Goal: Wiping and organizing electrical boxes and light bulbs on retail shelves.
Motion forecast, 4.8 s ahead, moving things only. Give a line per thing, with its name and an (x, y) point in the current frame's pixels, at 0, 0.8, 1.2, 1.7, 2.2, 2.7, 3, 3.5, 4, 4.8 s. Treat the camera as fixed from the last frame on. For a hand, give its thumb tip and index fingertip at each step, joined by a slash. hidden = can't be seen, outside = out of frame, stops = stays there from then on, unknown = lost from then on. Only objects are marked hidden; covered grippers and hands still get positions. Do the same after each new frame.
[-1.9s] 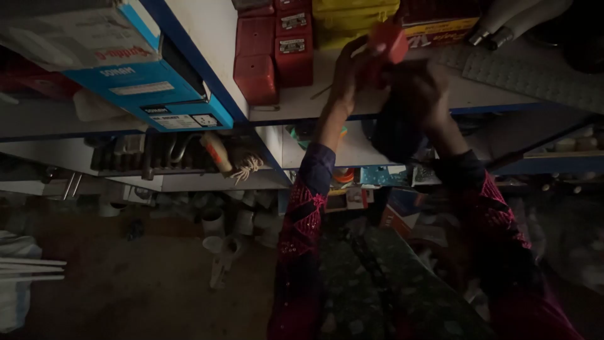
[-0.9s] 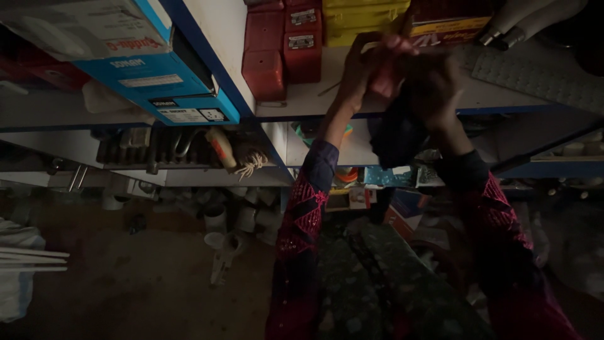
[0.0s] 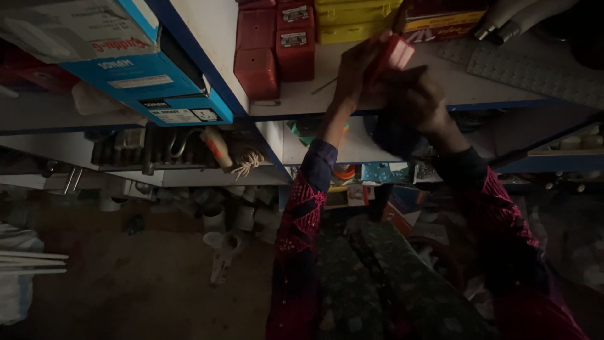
red plastic electrical box: (389, 60) (378, 58) (391, 58) (384, 64) (385, 61) (376, 52) (375, 54) (393, 66) (398, 69) (383, 48)
left hand: (380, 45)/(389, 29) (367, 44)/(374, 27) (388, 50)/(388, 33) (371, 35)/(387, 42) (362, 36)/(387, 33) (363, 39)/(377, 28) (357, 41)/(366, 23) (387, 53)/(389, 31) (393, 45)/(404, 36) (364, 45)/(364, 32)
right hand: (404, 110)/(405, 91) (437, 85)/(414, 67) (400, 100)/(401, 83) (442, 79)/(405, 59) (459, 80)/(426, 61) (447, 95)/(415, 75) (441, 75)/(415, 71) (433, 73)/(423, 57) (475, 88)/(455, 44) (440, 84)/(415, 66)

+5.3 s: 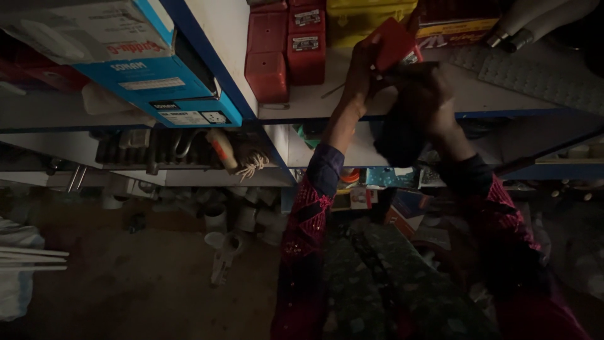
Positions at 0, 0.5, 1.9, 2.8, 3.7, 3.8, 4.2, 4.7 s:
red plastic electrical box: (394, 47) (395, 45) (403, 51) (396, 60) (394, 53) (395, 49) (401, 60) (400, 64)
left hand: (374, 42)/(383, 41) (385, 46)/(385, 39) (380, 43)/(391, 31) (376, 49)/(377, 28) (377, 47)/(375, 35) (403, 71)/(398, 40) (415, 84)/(399, 36) (406, 71)/(397, 36)
right hand: (430, 79)/(417, 69) (462, 92)/(429, 66) (444, 75)/(438, 48) (448, 78)/(428, 56) (450, 90)/(421, 70) (466, 92)/(452, 56) (464, 110)/(455, 76) (470, 75)/(457, 47)

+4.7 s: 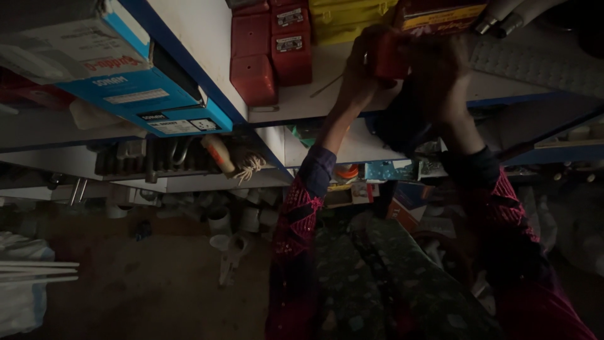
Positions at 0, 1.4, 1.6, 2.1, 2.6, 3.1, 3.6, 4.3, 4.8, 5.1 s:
red plastic electrical box: (388, 57) (405, 53) (408, 48) (408, 48) (410, 45) (407, 45) (400, 38) (395, 39) (391, 47) (391, 49)
dark blue cloth: (401, 121) (417, 128) (411, 123) (413, 126) (414, 122) (416, 121) (399, 125) (394, 124) (397, 126) (400, 130)
left hand: (394, 63)/(383, 29) (391, 70)/(403, 24) (394, 68)/(407, 26) (398, 58)/(413, 32) (399, 59)/(409, 18) (408, 69)/(400, 8) (405, 52)/(393, 0) (397, 46)/(388, 3) (400, 57)/(394, 22) (397, 43)/(391, 8)
right hand: (458, 64)/(444, 36) (438, 77)/(432, 61) (453, 77)/(443, 58) (445, 92)/(445, 65) (464, 65)/(453, 46) (440, 102)/(446, 90) (440, 70)/(436, 55) (412, 79)/(413, 64) (414, 87)/(411, 74) (432, 86)/(428, 64)

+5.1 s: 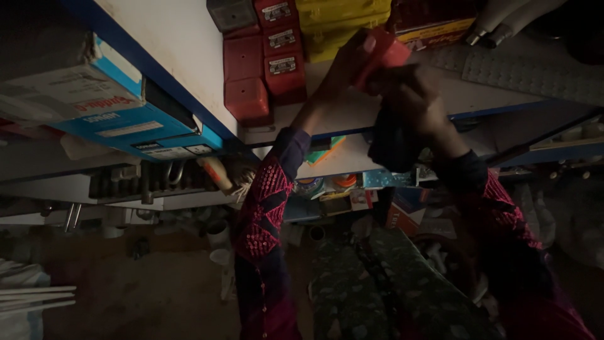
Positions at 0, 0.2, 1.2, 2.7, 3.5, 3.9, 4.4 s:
red plastic electrical box: (380, 59) (380, 59) (392, 51) (401, 48) (395, 44) (397, 49) (399, 52)
left hand: (385, 54)/(378, 20) (380, 52)/(376, 21) (385, 51)/(389, 22) (394, 52)/(392, 27) (389, 43)/(389, 20) (369, 44)/(376, 24) (377, 43)/(384, 29)
right hand: (423, 93)/(418, 71) (419, 74)/(422, 57) (426, 93)/(420, 77) (421, 73)/(429, 60) (428, 71)/(426, 60) (414, 99)/(422, 84) (419, 95)/(421, 78)

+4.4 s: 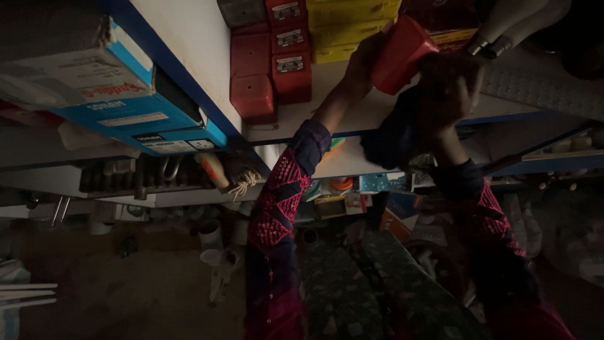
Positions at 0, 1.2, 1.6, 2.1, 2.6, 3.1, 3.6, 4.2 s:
red plastic electrical box: (402, 54) (400, 59) (398, 66) (382, 47) (392, 59) (399, 44) stops
left hand: (381, 45)/(387, 31) (390, 42)/(399, 27) (378, 41)/(383, 24) (376, 56)/(370, 26) (382, 65)/(375, 24) (389, 66)/(391, 28) (391, 60)/(392, 23) (392, 55)/(393, 18)
right hand: (421, 97)/(424, 80) (438, 74)/(443, 64) (427, 83)/(424, 72) (414, 96)/(414, 83) (424, 97)/(425, 77) (412, 112)/(420, 94) (413, 100)/(418, 90) (415, 86)/(431, 69)

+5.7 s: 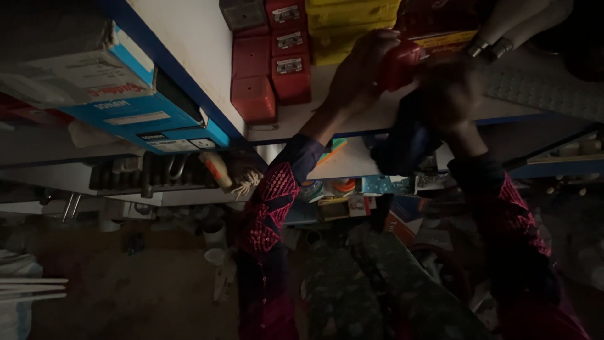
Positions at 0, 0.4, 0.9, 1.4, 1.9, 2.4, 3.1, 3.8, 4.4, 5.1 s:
red plastic electrical box: (399, 64) (398, 64) (399, 66) (400, 68) (399, 70) (394, 63) (391, 76) (393, 73) (391, 71) (389, 69)
left hand: (393, 79)/(398, 38) (398, 79)/(398, 39) (396, 77)/(402, 43) (386, 77)/(397, 43) (389, 77)/(401, 49) (389, 81)/(394, 36) (386, 63)/(400, 49) (376, 51)/(383, 45) (378, 48)/(394, 45) (396, 75)/(389, 40)
right hand: (434, 85)/(441, 65) (423, 98)/(423, 85) (411, 78)/(411, 75) (413, 79)/(411, 73) (408, 82)/(410, 78) (407, 90)/(411, 87) (420, 71)/(424, 67) (405, 84)/(403, 78) (415, 73)/(413, 63) (414, 71)/(415, 67)

